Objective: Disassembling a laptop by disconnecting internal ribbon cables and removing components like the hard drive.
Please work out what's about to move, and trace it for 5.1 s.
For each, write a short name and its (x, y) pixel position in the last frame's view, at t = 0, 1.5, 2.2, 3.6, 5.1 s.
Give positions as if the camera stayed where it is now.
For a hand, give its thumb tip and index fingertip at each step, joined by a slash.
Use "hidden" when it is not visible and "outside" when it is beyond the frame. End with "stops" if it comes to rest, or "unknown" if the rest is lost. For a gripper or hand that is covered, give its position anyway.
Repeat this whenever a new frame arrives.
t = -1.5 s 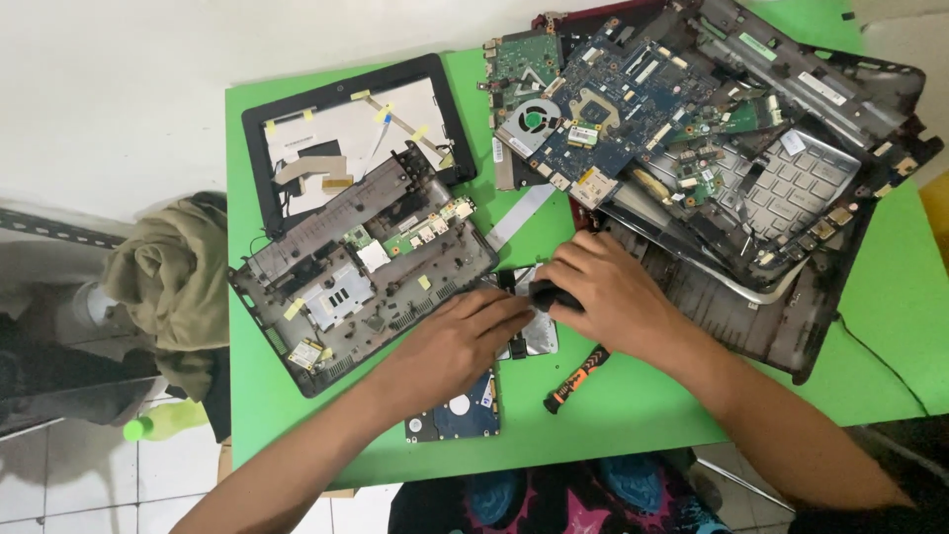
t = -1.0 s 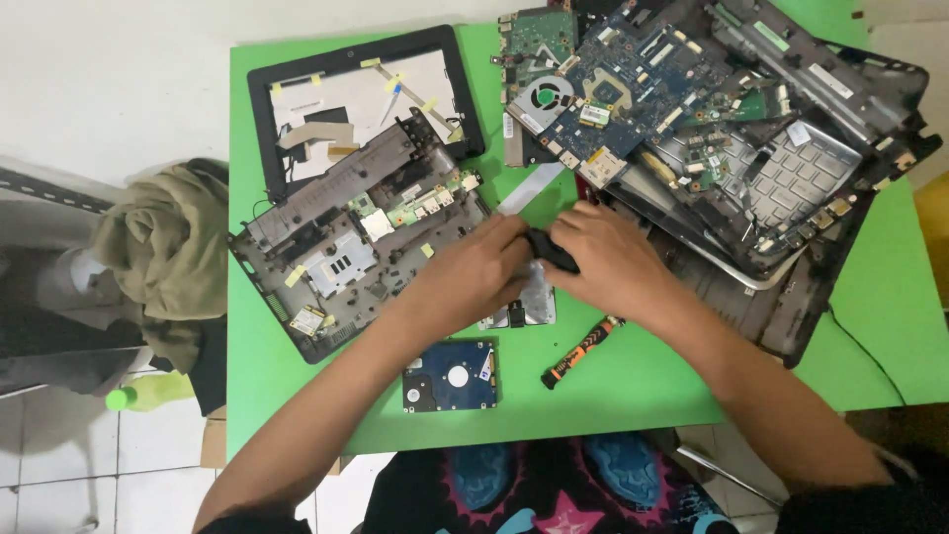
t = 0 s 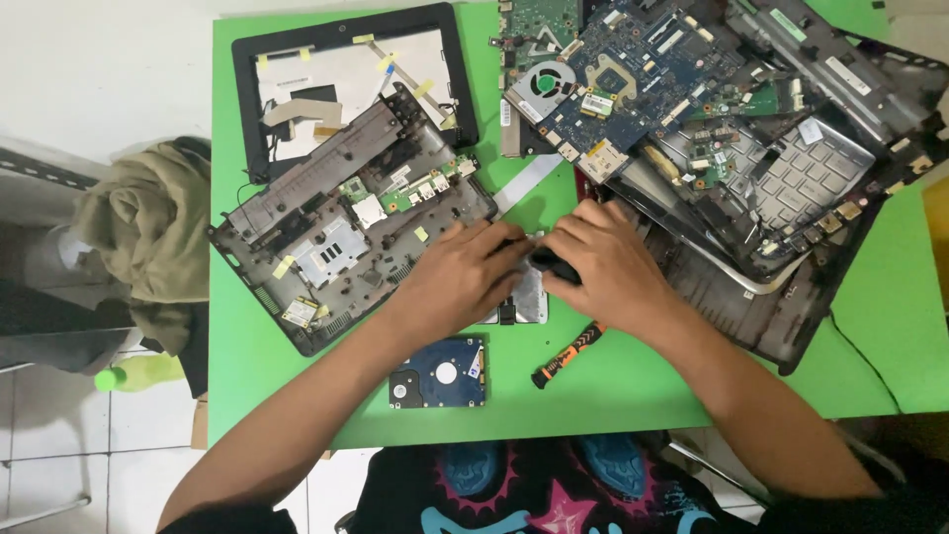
black handheld cleaning brush: (553, 264) (555, 279) (553, 276) (555, 296) (544, 301)
right hand: (538, 270)/(550, 252) (540, 287)/(547, 265) (538, 284)/(547, 264) (546, 306)/(549, 288) (536, 310)/(545, 294)

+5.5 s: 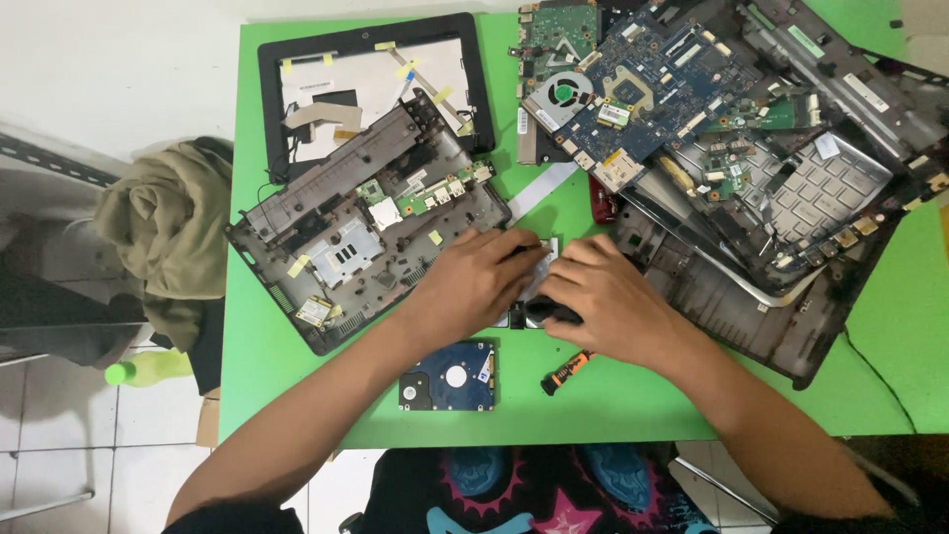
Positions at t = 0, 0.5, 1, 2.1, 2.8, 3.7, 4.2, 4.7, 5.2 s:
black handheld cleaning brush: (553, 310) (551, 316) (547, 309) (545, 262) (543, 249) (538, 294) (534, 306) (533, 295) (535, 294)
silver hard drive caddy: (525, 288) (524, 286) (526, 287) (520, 285) (521, 275) (517, 266) stops
left hand: (532, 276)/(541, 258) (530, 271)/(543, 258) (527, 268)/(541, 262) (507, 320)/(498, 275) (500, 311)/(489, 279) (497, 309)/(495, 269) (500, 308)/(493, 269) (497, 308)/(488, 272) (494, 302)/(491, 272)
right hand: (543, 316)/(552, 300) (542, 325)/(553, 308) (536, 316)/(543, 298) (536, 282)/(547, 260) (533, 256)/(542, 237) (524, 302)/(529, 287) (522, 313)/(517, 297) (517, 305)/(531, 289) (521, 301)/(527, 287)

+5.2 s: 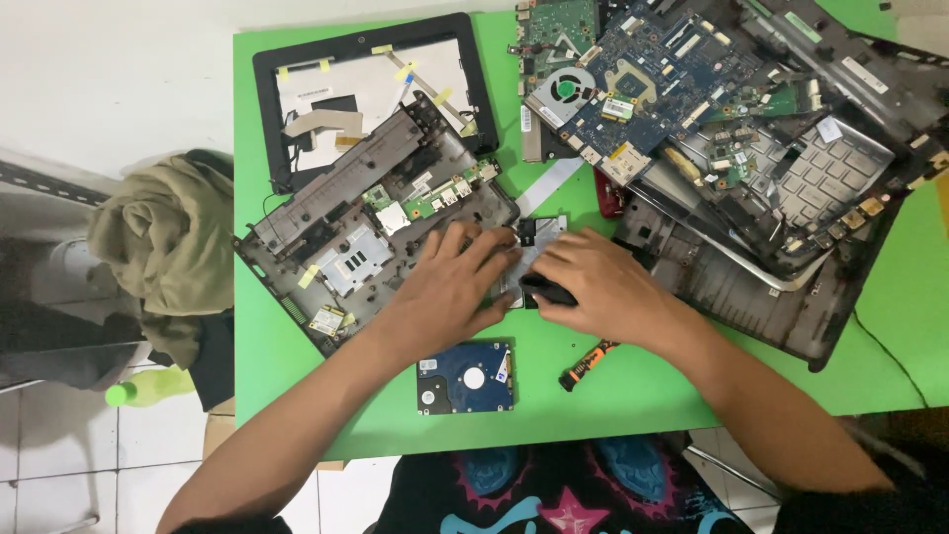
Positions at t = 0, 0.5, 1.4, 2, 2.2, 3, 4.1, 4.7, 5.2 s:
black handheld cleaning brush: (549, 289) (545, 292) (540, 291) (534, 294) (535, 280) (531, 285) (524, 314) (537, 282) (538, 294)
silver hard drive caddy: (531, 263) (531, 261) (535, 258) (535, 260) (536, 261) (543, 266) (543, 265) (543, 268) (546, 283)
left hand: (509, 300)/(504, 270) (509, 306)/(503, 267) (496, 303)/(510, 264) (503, 294)/(510, 262) (504, 295)/(509, 263) (500, 304)/(516, 221) (489, 328)/(511, 228) (508, 306)/(520, 226) (515, 330)/(519, 224)
right hand: (535, 298)/(540, 282) (530, 303)/(539, 283) (521, 302)/(537, 283) (521, 303)/(526, 282) (524, 288)/(529, 266) (522, 292)/(526, 275) (517, 320)/(514, 305) (526, 287)/(533, 272) (528, 305)/(528, 283)

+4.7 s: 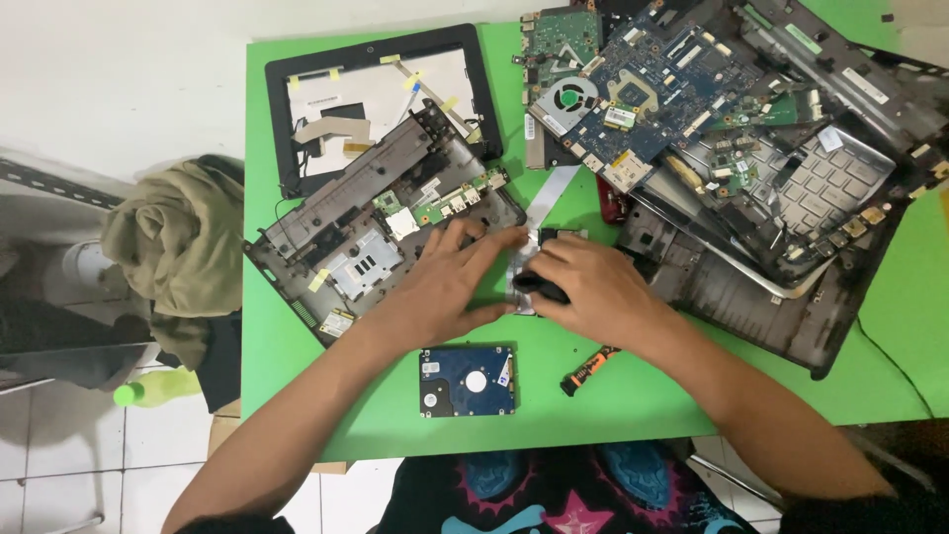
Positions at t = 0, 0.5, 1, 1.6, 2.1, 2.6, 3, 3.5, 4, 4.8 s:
black handheld cleaning brush: (540, 286) (540, 298) (533, 315) (529, 288) (529, 275) (543, 262) (542, 287) (559, 260) (570, 266) (581, 269)
silver hard drive caddy: (546, 273) (548, 287) (544, 301) stops
left hand: (510, 310)/(523, 231) (517, 334)/(522, 229) (520, 350)/(528, 233) (521, 348)/(524, 231) (522, 348)/(511, 218) (521, 346)/(518, 244) (517, 348)/(505, 287) (516, 348)/(504, 299) (520, 349)/(512, 288) (516, 351)/(511, 296)
right hand: (529, 291)/(536, 277) (531, 309)/(530, 288) (525, 325)/(519, 304) (523, 295)/(527, 275) (523, 286)/(522, 263) (535, 270)/(536, 244) (537, 297)/(536, 275) (550, 267)/(546, 243) (557, 277)/(554, 253) (567, 284)/(566, 257)

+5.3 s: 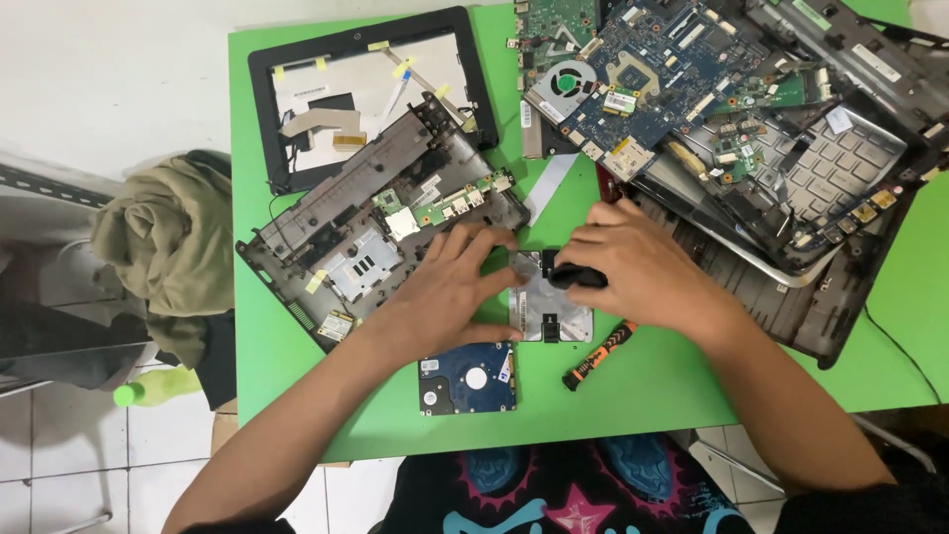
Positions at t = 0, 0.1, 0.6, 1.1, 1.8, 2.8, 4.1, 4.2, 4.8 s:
black handheld cleaning brush: (578, 276) (575, 268) (575, 259) (579, 264) (572, 268) (566, 294) (546, 292) (551, 290) (537, 316)
left hand: (516, 341)/(509, 291) (520, 334)/(509, 291) (517, 333)/(505, 290) (518, 334)/(508, 291) (515, 334)/(508, 289) (517, 333)/(510, 288) (514, 331)/(505, 281) (513, 331)/(510, 274) (515, 336)/(529, 236)
right hand: (569, 288)/(562, 269) (569, 280)/(566, 259) (568, 265)/(573, 247) (573, 278)/(574, 253) (567, 285)/(577, 255) (564, 313)/(549, 280) (540, 306)/(539, 283) (542, 302)/(538, 278) (521, 326)/(517, 302)

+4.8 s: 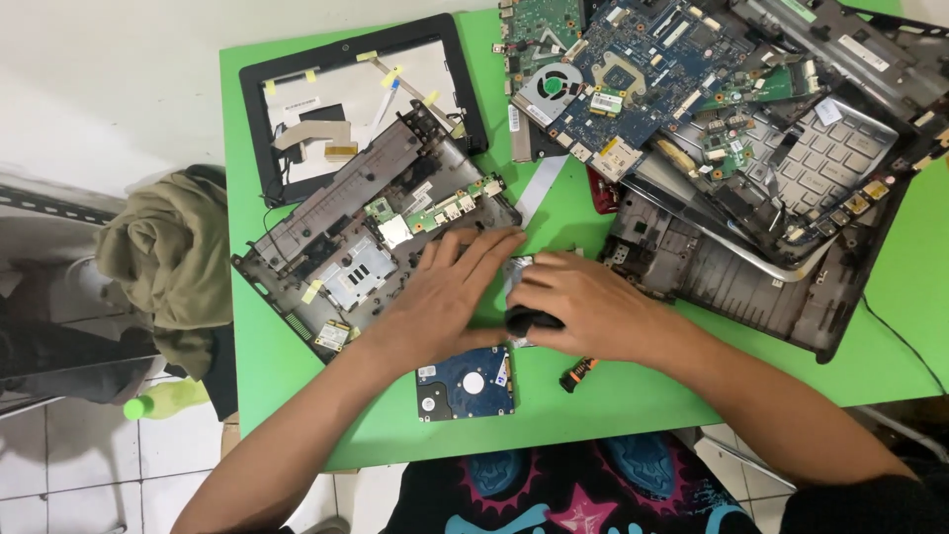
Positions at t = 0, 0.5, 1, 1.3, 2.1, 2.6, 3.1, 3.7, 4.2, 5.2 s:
black handheld cleaning brush: (532, 319) (567, 269) (608, 238) (615, 231) (629, 225) (624, 210) (599, 232) (535, 301) (531, 307) (547, 292)
silver hard drive caddy: (546, 300) (545, 315) (563, 303) (562, 302) (551, 265) (547, 287) (553, 301) (558, 299) (548, 287) (555, 297)
left hand: (511, 340)/(520, 240) (506, 340)/(527, 291) (533, 340)/(519, 318) (560, 307)/(561, 260) (572, 326)/(558, 282) (523, 288)/(525, 259) (534, 301)/(507, 270) (523, 314)/(524, 272) (511, 315)/(513, 266) (521, 331)/(519, 269)
right hand: (517, 329)/(512, 306) (540, 276)/(543, 245) (582, 230)/(591, 214) (588, 217)/(598, 202) (603, 213)/(606, 201) (603, 198)/(610, 183) (573, 216)/(578, 204) (546, 313)/(535, 292) (534, 306)/(521, 287) (555, 285)/(533, 275)

